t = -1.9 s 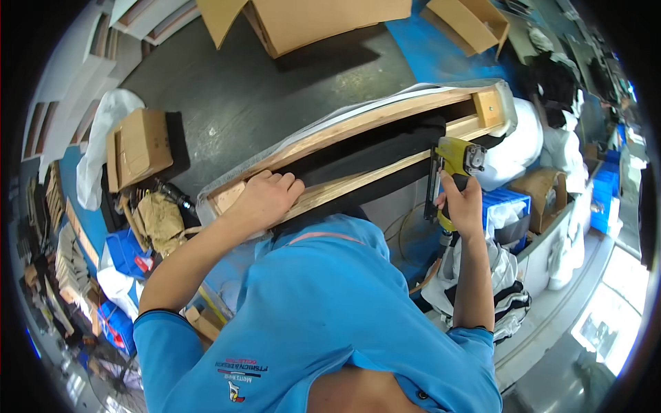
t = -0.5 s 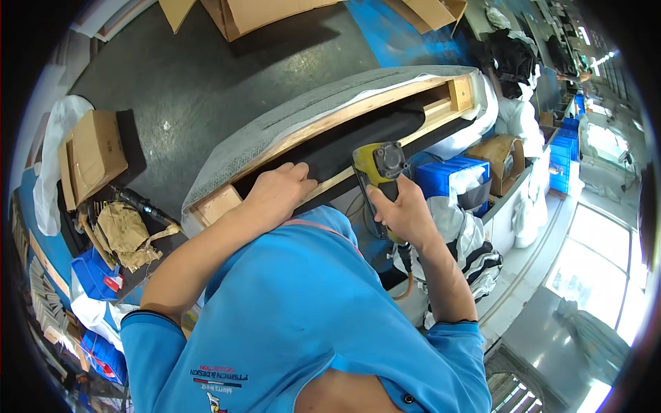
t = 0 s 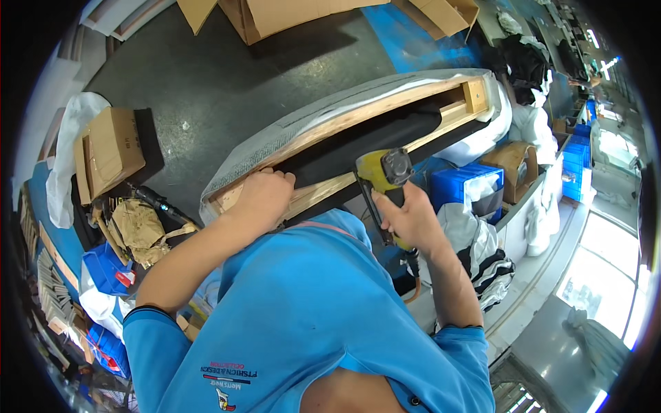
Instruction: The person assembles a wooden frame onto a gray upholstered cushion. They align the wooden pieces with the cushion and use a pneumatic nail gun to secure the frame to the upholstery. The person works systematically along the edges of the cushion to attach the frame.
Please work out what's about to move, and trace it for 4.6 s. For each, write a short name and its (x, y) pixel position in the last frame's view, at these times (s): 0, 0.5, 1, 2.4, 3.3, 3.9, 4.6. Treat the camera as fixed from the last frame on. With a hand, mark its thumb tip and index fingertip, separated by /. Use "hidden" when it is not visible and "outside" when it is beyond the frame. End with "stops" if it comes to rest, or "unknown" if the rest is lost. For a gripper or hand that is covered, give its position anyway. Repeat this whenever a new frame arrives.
yellow pneumatic nail gun: (383, 180) (378, 173) (355, 187) (328, 197) (305, 214) (473, 168) (487, 107)
gray upholstered wooden frame: (349, 142) (347, 142) (341, 143) (344, 139) (339, 145) (372, 119) (394, 108)
left hand: (288, 195)/(287, 185) (269, 201)/(273, 193) (280, 216)/(278, 213) (268, 216)/(275, 207) (243, 196)/(252, 191) (341, 146)/(338, 137) (442, 94)/(438, 90)
right hand: (374, 199)/(375, 189) (372, 193)/(375, 184) (352, 207)/(357, 195) (324, 222)/(328, 208) (312, 239)/(314, 210) (460, 169)/(455, 165) (483, 113)/(478, 111)

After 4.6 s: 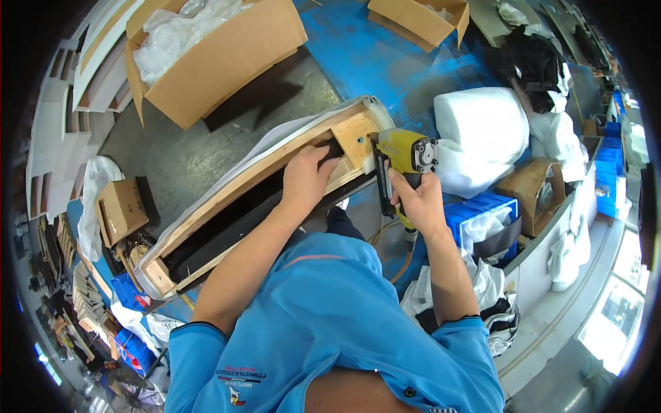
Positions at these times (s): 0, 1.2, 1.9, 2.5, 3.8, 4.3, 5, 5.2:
yellow pneumatic nail gun: (403, 161) (379, 192) (362, 204) (332, 222) hidden hidden hidden hidden
gray upholstered wooden frame: (258, 200) (277, 204) (275, 212) (247, 219) (223, 240) (217, 233) (205, 256) (193, 260)
left hand: (333, 159)/(331, 153) (349, 189)/(366, 171) (301, 236)/(312, 219) (257, 234)/(262, 221) (160, 263)/(152, 258) (180, 252)/(183, 253) (173, 283)/(173, 278) (169, 297)/(168, 287)
right hand: (390, 173)/(391, 169) (373, 213)/(383, 205) (358, 224)/(367, 216) (326, 245)/(338, 234) (345, 166)/(346, 162) (244, 206)/(249, 202) (266, 207)/(274, 201) (279, 199)/(277, 196)

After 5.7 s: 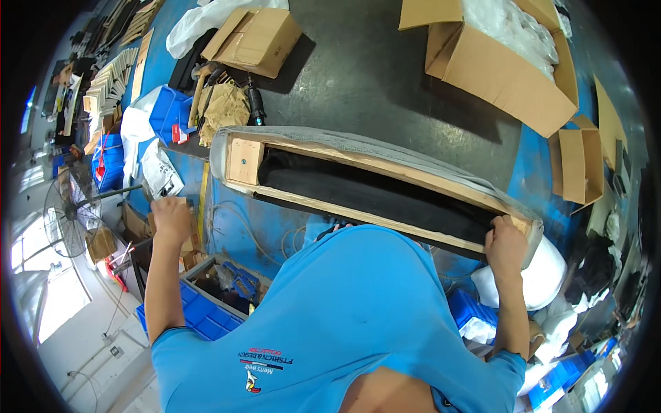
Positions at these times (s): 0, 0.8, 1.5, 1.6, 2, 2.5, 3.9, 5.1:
gray upholstered wooden frame: (377, 190) (382, 188) (388, 189) (386, 189) (386, 189) (387, 188) (396, 172) (395, 169)
left hand: (196, 213)/(195, 208) (263, 169)/(265, 164) (288, 173)/(285, 164) (295, 173)/(289, 164) (293, 172)/(290, 167) (284, 178)/(286, 164) (364, 158)/(360, 151) (364, 155)/(365, 148)
right hand: (493, 229)/(493, 223) (495, 230)/(494, 225) (492, 229)/(487, 220) (487, 230)/(486, 224) (485, 224)/(487, 220) (486, 228)/(488, 223) (477, 194)/(487, 193) (431, 179)/(436, 178)

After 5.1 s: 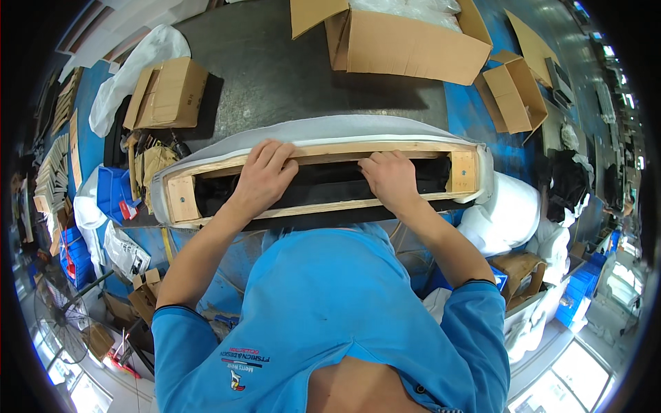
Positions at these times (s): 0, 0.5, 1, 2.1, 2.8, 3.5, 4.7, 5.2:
yellow pneumatic nail gun: hidden hidden hidden (412, 180) (365, 165) (349, 152) (344, 148) (297, 153)
gray upholstered wooden frame: (324, 176) (324, 174) (323, 171) (337, 185) (308, 174) (298, 172) (294, 168) (283, 172)
left hand: (291, 173)/(288, 167) (299, 165)/(293, 160) (296, 157)/(307, 148) (263, 179)/(272, 169) (309, 156)/(331, 148) (311, 151)/(315, 138) (239, 157)/(227, 157) (244, 156)/(233, 160)
right hand: (362, 171)/(366, 168) (363, 163)/(370, 161) (361, 151)/(375, 153) (398, 190)/(409, 192) (350, 184)/(357, 180) (332, 168)/(343, 166) (326, 165)/(337, 163) (278, 172)/(290, 169)

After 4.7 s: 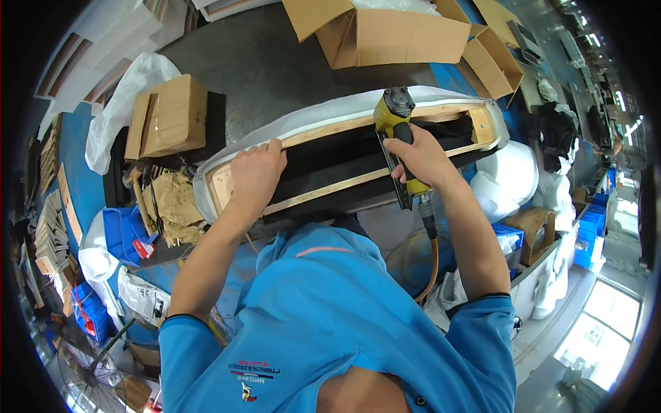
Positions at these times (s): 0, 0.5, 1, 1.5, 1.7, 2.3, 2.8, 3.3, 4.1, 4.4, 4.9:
yellow pneumatic nail gun: (396, 126) (359, 135) (342, 134) (338, 135) (336, 136) (292, 148) (287, 140) (290, 141) (288, 145) (288, 146) (269, 153)
left hand: (286, 154)/(274, 155) (291, 152)/(280, 158) (272, 170)/(270, 165) (259, 158)/(250, 157) (259, 163)/(251, 163) (266, 169)/(257, 159) (256, 172)/(248, 158) (252, 175)/(246, 162) (256, 176)/(252, 163) (257, 170)/(253, 159) (251, 163)/(247, 153)
right hand: (385, 143)/(388, 142) (346, 155)/(350, 153) (329, 155)/(339, 153) (327, 156)/(334, 156) (326, 158)/(333, 157) (286, 175)/(296, 171) (280, 167)/(290, 167) (286, 166)/(295, 168) (281, 173)/(294, 167) (280, 172)/(294, 166) (264, 181)/(273, 174)

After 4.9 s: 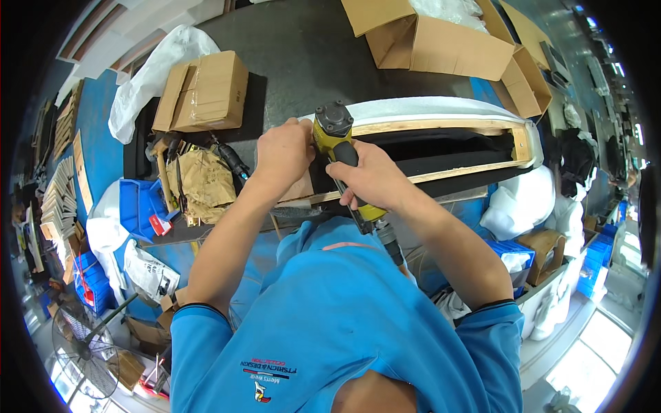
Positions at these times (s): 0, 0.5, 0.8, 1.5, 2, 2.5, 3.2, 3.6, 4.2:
yellow pneumatic nail gun: (336, 141) (326, 146) (474, 167) (522, 185) (519, 180) (528, 193) hidden hidden hidden
gray upholstered wooden frame: (401, 151) (400, 152) (399, 160) (417, 155) (444, 148) (453, 148) (473, 150) (445, 153) (438, 155)
left hand: (306, 149)/(304, 138) (290, 156)/(294, 144) (300, 157)/(304, 150) (354, 204)/(318, 169) (486, 152)/(476, 148) (476, 147)/(476, 142) (485, 142)/(489, 138) (491, 138)/(491, 134) (493, 139)/(493, 134)
right hand: (329, 169)/(334, 164) (325, 171)/(334, 156) (457, 177)/(463, 172) (513, 192)/(513, 190) (514, 189)/(513, 191) (525, 202)/(524, 195) (479, 162)/(479, 159) (485, 195)/(489, 159) (496, 140)/(502, 124)

